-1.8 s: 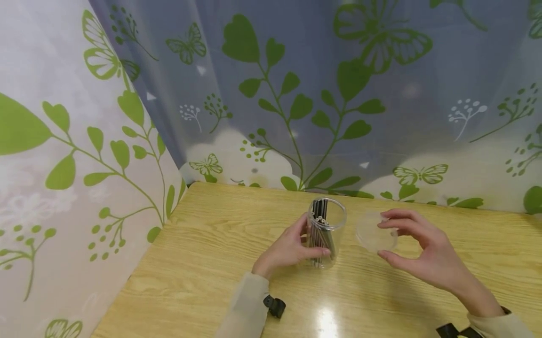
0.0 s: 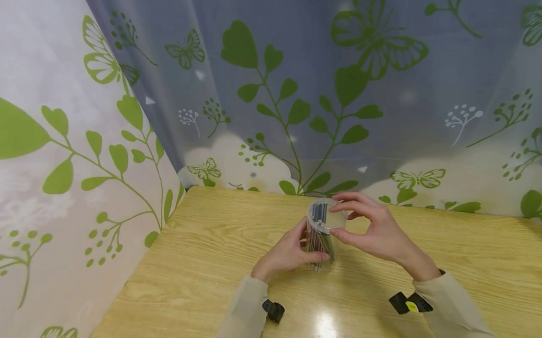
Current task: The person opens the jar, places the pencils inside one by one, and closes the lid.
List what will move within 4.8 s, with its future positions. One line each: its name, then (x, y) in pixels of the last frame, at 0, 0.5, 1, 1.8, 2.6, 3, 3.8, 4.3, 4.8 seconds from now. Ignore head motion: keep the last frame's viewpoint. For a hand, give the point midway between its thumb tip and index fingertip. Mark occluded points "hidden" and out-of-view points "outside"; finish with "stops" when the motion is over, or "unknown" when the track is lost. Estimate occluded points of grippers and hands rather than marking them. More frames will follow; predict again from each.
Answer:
right hand: (330, 219) (328, 221) (331, 218) (333, 218) (337, 215) (339, 213) (331, 217) stops

